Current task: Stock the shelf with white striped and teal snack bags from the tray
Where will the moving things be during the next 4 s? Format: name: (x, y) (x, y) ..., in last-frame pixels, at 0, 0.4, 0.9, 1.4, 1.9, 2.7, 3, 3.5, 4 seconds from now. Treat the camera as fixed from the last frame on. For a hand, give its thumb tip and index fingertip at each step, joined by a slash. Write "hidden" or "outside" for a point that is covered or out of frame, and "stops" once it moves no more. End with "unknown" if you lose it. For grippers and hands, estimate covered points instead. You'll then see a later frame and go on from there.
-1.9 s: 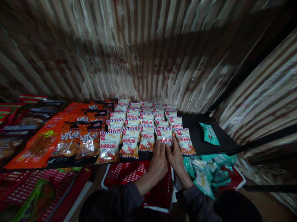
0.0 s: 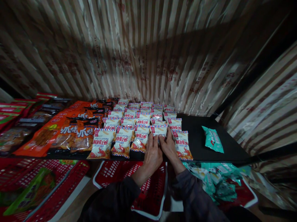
left hand: (157, 149)/(158, 135) (158, 149)/(158, 135) (158, 148)/(158, 136) (157, 149)/(159, 136) (157, 149)/(159, 136) (150, 114)/(152, 109) (151, 114)/(153, 108) (152, 113)/(154, 108) (174, 131)/(172, 123)
right hand: (160, 134)/(167, 127) (160, 135)/(170, 125) (160, 134)/(166, 125) (161, 136)/(166, 126) (165, 134)/(164, 126) (161, 111)/(158, 107) (162, 111)/(160, 111) (173, 108)/(171, 107) (182, 115)/(179, 114)

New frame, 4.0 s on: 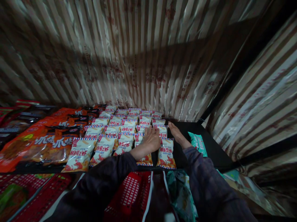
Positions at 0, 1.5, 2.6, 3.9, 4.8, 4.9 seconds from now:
white striped snack bag: (166, 153) (165, 153) (161, 149) (162, 149) (164, 153) (164, 153)
left hand: (158, 139)/(158, 130) (164, 165)/(167, 151) (160, 163)/(161, 148) (159, 162)/(164, 149) (135, 162)/(138, 150) (128, 161)/(131, 149)
right hand: (168, 122)/(167, 121) (172, 135)/(171, 132) (167, 137)/(166, 134) (169, 140)/(170, 136) (147, 169)/(147, 154) (141, 168)/(139, 155)

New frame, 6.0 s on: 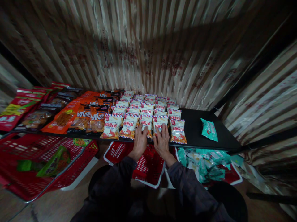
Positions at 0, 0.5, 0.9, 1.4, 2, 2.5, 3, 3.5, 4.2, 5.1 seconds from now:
left hand: (143, 134)/(147, 127) (141, 134)/(146, 128) (140, 132)/(138, 123) (141, 134)/(141, 124) (141, 134)/(141, 123) (142, 133)/(142, 124) (142, 133)/(141, 124) (142, 133)/(141, 124) (143, 132)/(140, 123) (177, 143)/(177, 133)
right hand: (155, 136)/(155, 127) (155, 135)/(156, 126) (151, 135)/(155, 126) (149, 135)/(154, 125) (150, 134)/(154, 125) (150, 134)/(154, 125) (151, 134)/(154, 126) (151, 133)/(155, 125) (152, 135)/(155, 124) (184, 131)/(187, 127)

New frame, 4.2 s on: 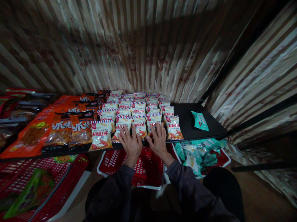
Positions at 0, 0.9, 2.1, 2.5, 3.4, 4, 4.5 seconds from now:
white striped snack bag: (174, 128) (171, 127) (169, 124) stops
left hand: (138, 135)/(134, 126) (174, 141)/(173, 130) (170, 139)/(169, 126) (170, 138)/(170, 125) (169, 142)/(170, 129) (169, 140)/(169, 128) (167, 142)/(169, 130)
right hand: (148, 136)/(150, 125) (179, 127)/(180, 122) (171, 125)/(173, 117) (171, 125)/(173, 116) (172, 127)/(173, 119) stops

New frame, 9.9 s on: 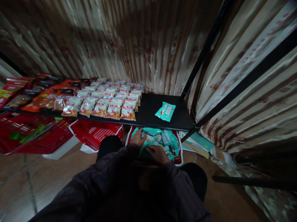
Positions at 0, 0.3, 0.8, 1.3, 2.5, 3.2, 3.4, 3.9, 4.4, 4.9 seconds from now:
teal snack bag: (153, 141) (151, 136) (150, 138) (153, 138) (155, 138) (154, 129) (155, 129) (154, 118) (154, 116) (155, 115)
left hand: (144, 135)/(143, 129) (143, 137)/(145, 137) (141, 136)/(141, 138) (147, 130)/(144, 132) (155, 137)/(157, 136) (152, 123)/(156, 124) (152, 121)/(156, 122) (152, 113)/(155, 117) (150, 111)/(155, 115) (151, 112)/(153, 113)
right hand: (150, 145)/(151, 150) (160, 137)/(161, 134) (156, 141)/(157, 137) (163, 136)/(164, 141) (158, 123)/(157, 128) (159, 122)/(160, 124) (160, 121)/(160, 123) (158, 121)/(164, 112) (156, 121)/(161, 113) (156, 120)/(161, 114)

